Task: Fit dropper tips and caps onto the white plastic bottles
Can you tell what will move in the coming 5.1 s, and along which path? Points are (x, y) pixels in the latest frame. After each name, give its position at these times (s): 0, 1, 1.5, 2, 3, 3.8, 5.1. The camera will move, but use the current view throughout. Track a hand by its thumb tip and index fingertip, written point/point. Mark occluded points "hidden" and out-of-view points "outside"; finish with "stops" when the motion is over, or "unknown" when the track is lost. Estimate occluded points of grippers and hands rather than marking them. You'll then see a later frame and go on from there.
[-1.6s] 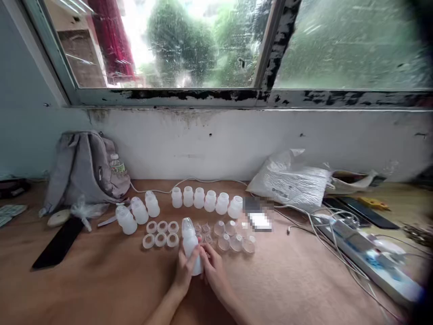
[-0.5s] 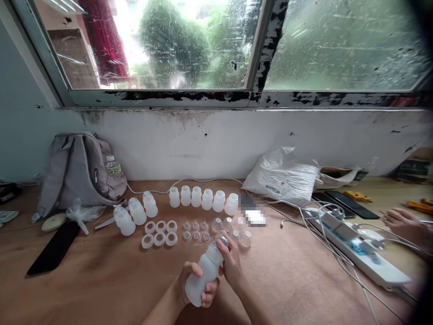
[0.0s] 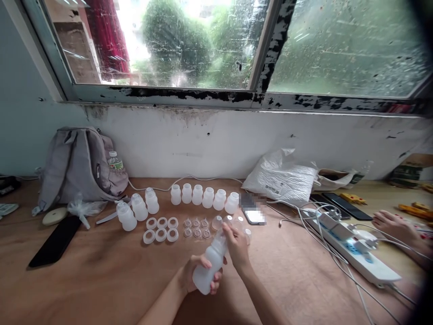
white plastic bottle: (207, 270) (203, 262) (205, 268) (192, 269) (200, 266) (197, 245) (167, 198)
clear plastic cap: (225, 227) (250, 251) stops
white screw ring: (218, 246) (203, 238) (210, 243) (200, 240) (211, 240) (220, 233) (201, 251)
clear silicone tip: (221, 235) (204, 229) (214, 237) (202, 231) (215, 234) (226, 229) (203, 248)
left hand: (210, 270)/(224, 268) (212, 255)/(210, 250) (215, 268)/(215, 257) (194, 255)/(206, 262) (201, 242)/(215, 253) (203, 246)/(204, 230) (172, 191)/(174, 182)
right hand: (228, 221)/(229, 235) (238, 238)/(242, 233) (203, 236)/(210, 246) (212, 235)/(208, 227) (216, 229)/(215, 235) (226, 223)/(223, 226) (200, 252)/(199, 247)

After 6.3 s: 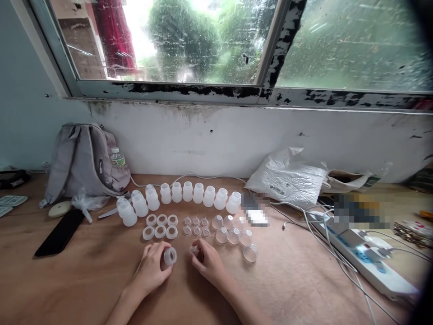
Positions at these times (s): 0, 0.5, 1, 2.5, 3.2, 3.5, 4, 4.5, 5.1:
white plastic bottle: (153, 200) (153, 200) (153, 200) (215, 266) (279, 245) (272, 256) (261, 264) (197, 269) outside
clear plastic cap: (150, 190) (150, 190) (150, 190) (191, 274) (186, 277) (230, 259) (236, 253) stops
white screw ring: (170, 256) (145, 248) (145, 245) (144, 249) stops
white screw ring: hidden hidden hidden (199, 274) (253, 233) (250, 243) (241, 243) (207, 263) (196, 311)
clear silicone tip: (195, 250) (188, 242) stops
clear silicone tip: hidden hidden hidden hidden (243, 228) (242, 239) (233, 238) (211, 257) (200, 299)
left hand: (169, 263)/(172, 251) (144, 253)/(142, 243) (151, 235)/(146, 219) (193, 258)/(198, 277) (182, 275)/(183, 274) (238, 269)/(235, 254) (240, 266)/(242, 256) (198, 281)/(197, 261) outside
right hand: (196, 256)/(193, 251) (189, 245)/(188, 240) (194, 245)/(189, 239) (222, 261)/(224, 259) (295, 246)/(287, 237) (287, 258)/(284, 247) (270, 273)/(269, 261) (200, 256)/(209, 261) (183, 312)/(193, 301)

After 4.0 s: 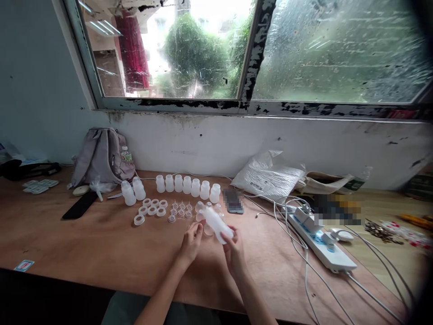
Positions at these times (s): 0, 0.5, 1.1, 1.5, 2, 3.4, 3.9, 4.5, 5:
white plastic bottle: (219, 227) (174, 231) (150, 265) (151, 269) (155, 260) (150, 184) stops
white screw ring: (206, 212) (179, 222) (163, 239) (164, 245) (167, 237) (179, 230) (180, 230) (180, 227) (177, 230)
clear silicone tip: (201, 209) (182, 219) (166, 233) (168, 238) (170, 231) (181, 227) (181, 227) (182, 225) (179, 227)
left hand: (201, 225)/(207, 223) (173, 237)/(174, 225) (156, 265)/(164, 258) (161, 270)/(163, 262) (159, 240)/(167, 247) (155, 177)/(154, 173) (158, 181)/(152, 179) (181, 235)/(184, 221) (179, 234)/(178, 227)
right hand: (222, 231)/(226, 226) (174, 216)/(181, 222) (154, 236)/(163, 237) (173, 233)/(174, 237) (173, 224)/(173, 224) (178, 229)/(176, 227) (178, 230)/(178, 227) (183, 220)/(185, 224) (179, 223)/(184, 225)

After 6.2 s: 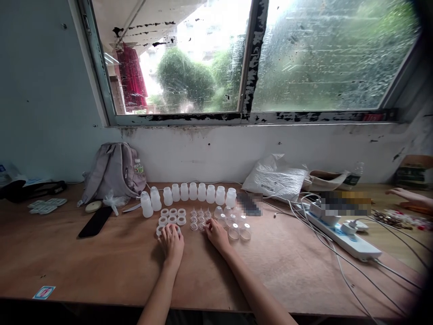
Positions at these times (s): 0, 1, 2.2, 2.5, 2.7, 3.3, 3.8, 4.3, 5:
white plastic bottle: (156, 201) (156, 199) (197, 227) (206, 229) (210, 230) (209, 239) (206, 238) (208, 238) (202, 230)
clear plastic cap: (154, 190) (154, 191) (196, 210) (209, 223) (215, 219) (218, 214) (218, 214) (224, 209) (227, 226)
white screw ring: hidden hidden (197, 216) (208, 226) (214, 224) (216, 222) (215, 221) (213, 223) (202, 215)
clear silicone tip: hidden hidden hidden hidden hidden hidden hidden (217, 216) (203, 208)
left hand: (177, 234)/(178, 229) (168, 205)/(167, 199) (196, 212)/(196, 204) (211, 229)/(206, 214) (218, 235)/(212, 221) (214, 235)/(221, 232) (208, 233)/(219, 231) (217, 239)/(216, 229) (209, 225)/(206, 222)
right hand: (206, 227)/(206, 226) (213, 221)/(211, 224) (211, 222)/(208, 223) (217, 218)/(213, 216) (222, 215)/(215, 215) (223, 210)/(216, 213) (222, 210)/(216, 214) (228, 203)/(225, 206) (223, 227)/(224, 223)

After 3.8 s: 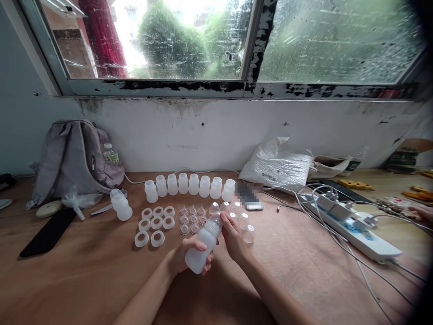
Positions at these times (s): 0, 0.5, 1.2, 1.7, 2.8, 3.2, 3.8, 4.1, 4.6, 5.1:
white plastic bottle: (200, 251) (202, 251) (194, 241) (196, 235) (200, 261) (194, 256) (197, 256) (202, 250) (199, 256) (198, 254)
clear plastic cap: (216, 220) (224, 211) (227, 231) hidden hidden hidden (223, 237) stops
white screw ring: (212, 228) (210, 230) (194, 220) (201, 224) (210, 232) (204, 227) (207, 231) (208, 226) (209, 229) (209, 230)
clear silicone tip: hidden (214, 221) (195, 211) (204, 218) (213, 226) (208, 221) (211, 222) (210, 218) (211, 221) (212, 222)
left hand: (203, 248)/(217, 241) (215, 255)/(213, 238) (205, 236)/(200, 229) (204, 238)/(198, 223) (206, 262)/(216, 247) (195, 247)/(209, 246) (198, 250)/(214, 246) (212, 250)/(212, 239) (202, 240)/(216, 241) (198, 229)/(213, 240)
right hand: (222, 214)/(213, 219) (230, 204)/(225, 206) (221, 232)/(222, 226) (208, 227)/(207, 219) (204, 233)/(203, 224) (209, 230)/(200, 215) (214, 215)/(212, 220) (209, 215)/(209, 220) (214, 219)/(207, 218) (214, 214)/(210, 215)

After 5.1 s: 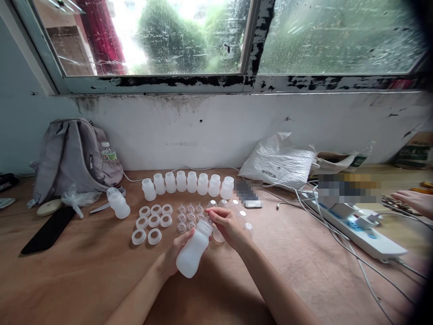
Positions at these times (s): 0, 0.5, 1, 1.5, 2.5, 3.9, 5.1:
white plastic bottle: (193, 253) (192, 253) (192, 254) (199, 247) (147, 197) (136, 197) (136, 197)
white screw ring: (204, 228) (204, 228) (204, 227) (210, 210) (207, 213) (189, 226) (165, 236)
clear silicone tip: (208, 220) (207, 220) (207, 220) (215, 207) (213, 210) (195, 221) (201, 227)
left hand: (194, 227)/(209, 238) (194, 227)/(209, 237) (196, 229)/(207, 237) (203, 238)/(204, 228) (147, 193)/(143, 188) (196, 231)/(195, 215) (167, 239)/(167, 225)
right hand: (210, 213)/(205, 213) (210, 213)/(208, 206) (208, 214)/(211, 221) (219, 203)/(215, 203) (216, 205)/(212, 205) (201, 222)/(195, 218) (211, 234)/(201, 230)

